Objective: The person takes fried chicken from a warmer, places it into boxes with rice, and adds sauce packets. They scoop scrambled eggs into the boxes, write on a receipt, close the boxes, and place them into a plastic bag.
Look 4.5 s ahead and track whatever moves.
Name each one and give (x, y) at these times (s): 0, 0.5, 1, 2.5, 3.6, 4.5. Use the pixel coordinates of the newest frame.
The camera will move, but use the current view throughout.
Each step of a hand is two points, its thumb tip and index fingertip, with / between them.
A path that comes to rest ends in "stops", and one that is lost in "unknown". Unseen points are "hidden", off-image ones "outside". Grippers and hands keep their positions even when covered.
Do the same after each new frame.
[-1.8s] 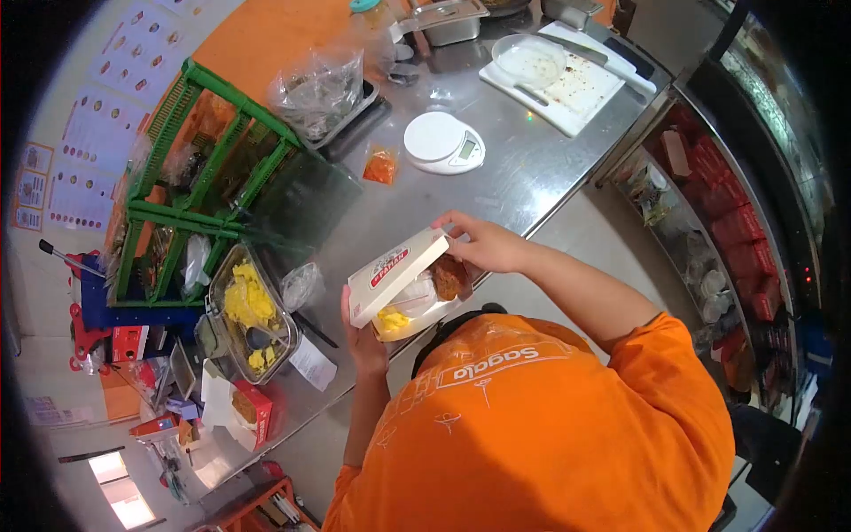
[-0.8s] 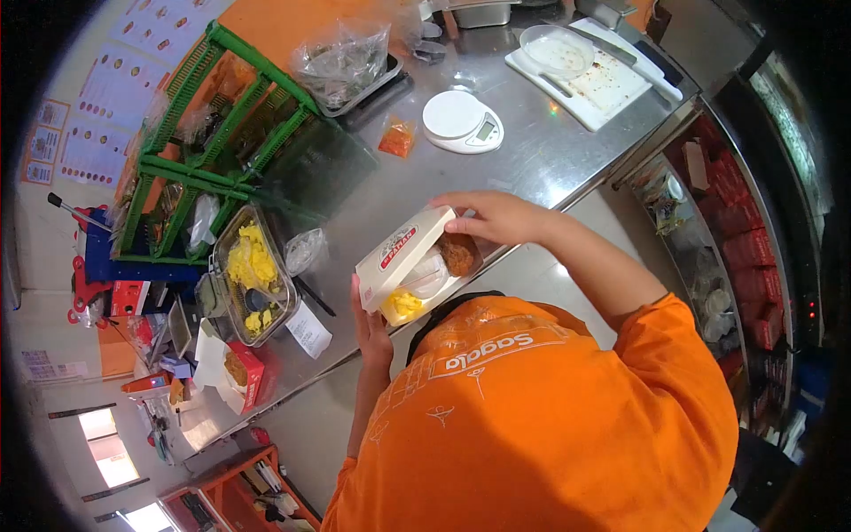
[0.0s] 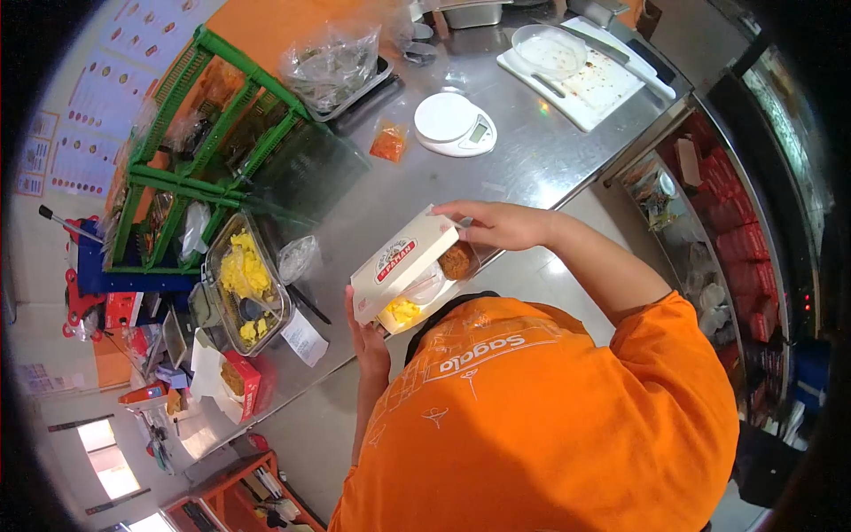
left hand: (360, 316)/(351, 289) (371, 303)/(348, 286) unknown
right hand: (464, 237)/(437, 212) (471, 244)/(447, 222) (467, 244)/(440, 207) (463, 247)/(453, 220) (475, 251)/(462, 220) (469, 284)/(441, 263)

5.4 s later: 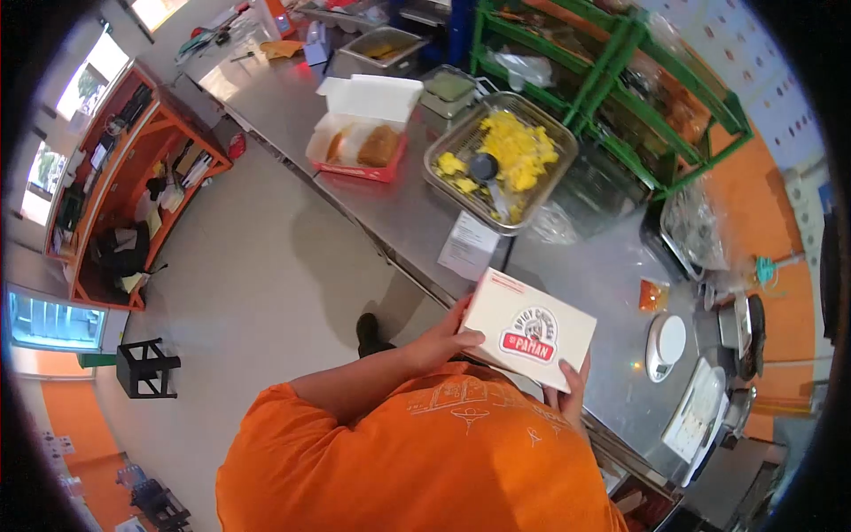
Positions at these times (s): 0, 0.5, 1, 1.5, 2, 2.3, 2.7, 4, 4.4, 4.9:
white and red chicken box: (528, 331) (236, 217) (240, 96) (252, 81) (257, 78) (259, 75) (263, 71) stops
left hand: (480, 336)/(478, 297) (197, 238)/(208, 225) (212, 103)/(221, 105) (236, 97)/(242, 82) (236, 89)/(241, 78) (241, 86)/(245, 75) (246, 81)/(250, 70) (254, 71)/(268, 59) (342, 57)/(364, 71) (328, 94)/(347, 85)
right hand: (556, 371)/(570, 343) (253, 213)/(271, 186) (247, 83)/(261, 77) (254, 86)/(261, 73) (278, 48)/(286, 43) (309, 33)/(311, 38) (313, 55)/(310, 61) (355, 107)/(368, 124) (396, 115)/(417, 137) (379, 151)/(384, 130)

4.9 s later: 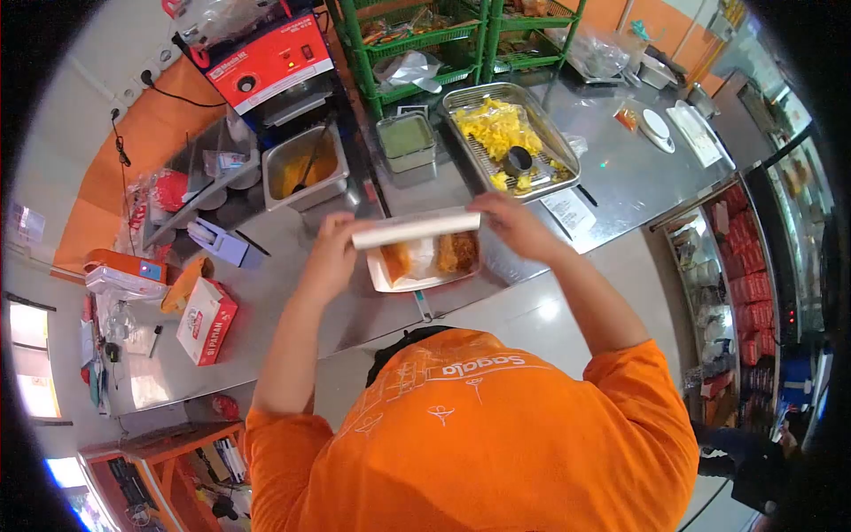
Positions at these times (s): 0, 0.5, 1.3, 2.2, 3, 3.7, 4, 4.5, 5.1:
white and red chicken box: (420, 249) (424, 255) (423, 257) (425, 258) (429, 264) (424, 265) stops
left hand: (355, 244)/(365, 216) (370, 257)/(364, 235) (369, 264)/(365, 241) (381, 283)/(365, 249) (383, 290)/(373, 262) (386, 293)/(379, 271) stops
right hand: (489, 224)/(473, 206) (482, 231)/(477, 210) (484, 245)/(477, 221) (479, 268)/(475, 233) (476, 273)/(476, 246) (481, 242)/(476, 248) (471, 233)/(472, 238) stops

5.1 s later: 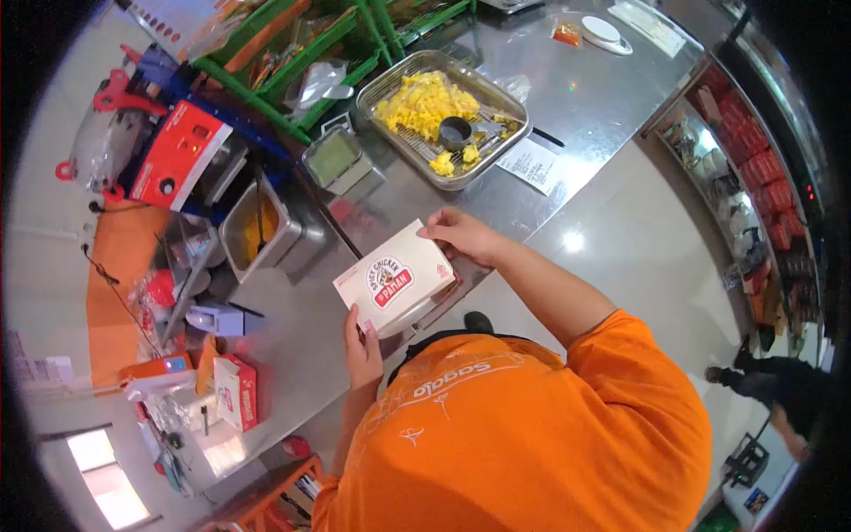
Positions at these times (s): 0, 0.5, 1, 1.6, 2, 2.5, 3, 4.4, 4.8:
white and red chicken box: (395, 279) (392, 281) (390, 286) (368, 319) (282, 411) (258, 418) (251, 422) (252, 411) (255, 405)
left hand: (369, 328)/(355, 307) (371, 331)/(358, 309) (368, 328)/(352, 308) (347, 348)/(326, 324) (287, 435)/(264, 433) (284, 432)/(268, 425) (274, 436)/(250, 424) (273, 426)/(249, 421) (276, 426)/(248, 419)
right hand: (422, 233)/(429, 233) (420, 232)/(425, 228) (447, 298)/(421, 292) (424, 323)/(402, 316) (306, 401)/(299, 401) (248, 383)/(247, 379) (205, 320)/(212, 317) (268, 401)/(262, 394) (279, 390)/(279, 383)

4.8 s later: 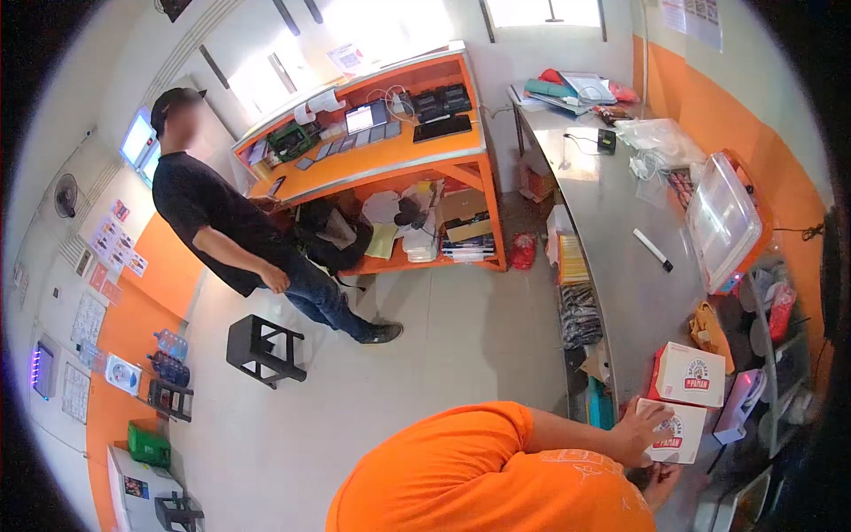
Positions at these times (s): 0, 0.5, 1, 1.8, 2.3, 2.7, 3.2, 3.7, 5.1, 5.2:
white and red chicken box: (669, 432) (668, 433) (666, 433) (664, 431) (701, 383) (707, 367) stops
left hand: (643, 465)/(670, 433) (638, 464)/(662, 439) (632, 464)/(658, 438) (637, 425)/(650, 388) (677, 378)/(679, 351) (683, 367)/(682, 343) (687, 358)/(680, 335) (677, 387)/(703, 357) outside outside
right hand: (658, 465)/(663, 471) (652, 479)/(663, 463) (650, 465)/(668, 449) (677, 473)/(688, 462) (723, 416)/(725, 409) (733, 392)/(733, 385) (756, 398)/(771, 390) (701, 484)/(714, 477) unknown

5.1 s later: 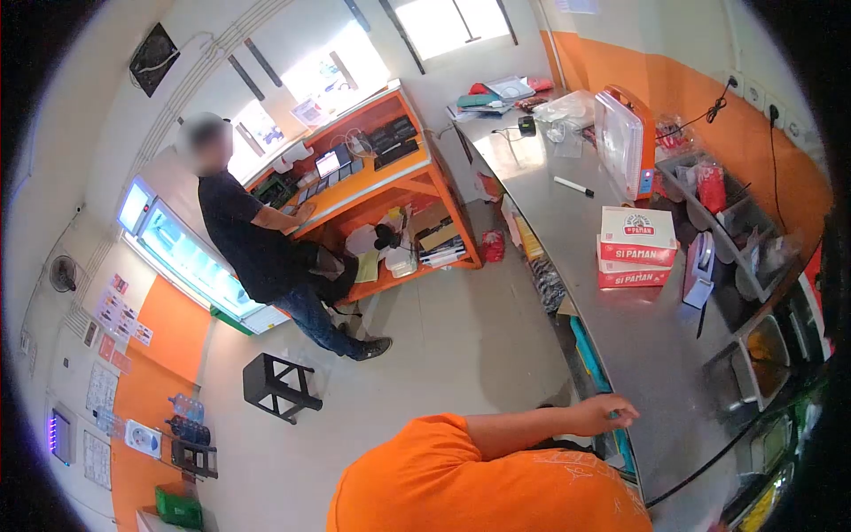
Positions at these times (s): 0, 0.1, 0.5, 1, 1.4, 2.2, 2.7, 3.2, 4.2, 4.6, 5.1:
white paper receipt: hidden (719, 436) (552, 313) (524, 289) (521, 246) (510, 280) (511, 268) (527, 217) (626, 231) stops
left hand: (627, 426)/(635, 415) (632, 427)/(644, 412) (560, 327)/(569, 322) (519, 281)/(524, 282) (506, 229)/(515, 228) (500, 266)/(510, 265) (510, 255)/(513, 253) (531, 204)/(530, 181) (622, 235)/(622, 222) (610, 241)/(612, 231) (605, 252)/(610, 235)
right hand: (709, 512)/(715, 511) (712, 467)/(719, 454) (560, 346)/(567, 324) (540, 301)/(543, 300) (708, 270)/(713, 264) (714, 271)/(710, 273) (701, 315)/(697, 314) (559, 199)/(563, 193) (623, 210)/(624, 209) (626, 211)/(624, 207) (624, 210)/(626, 201)

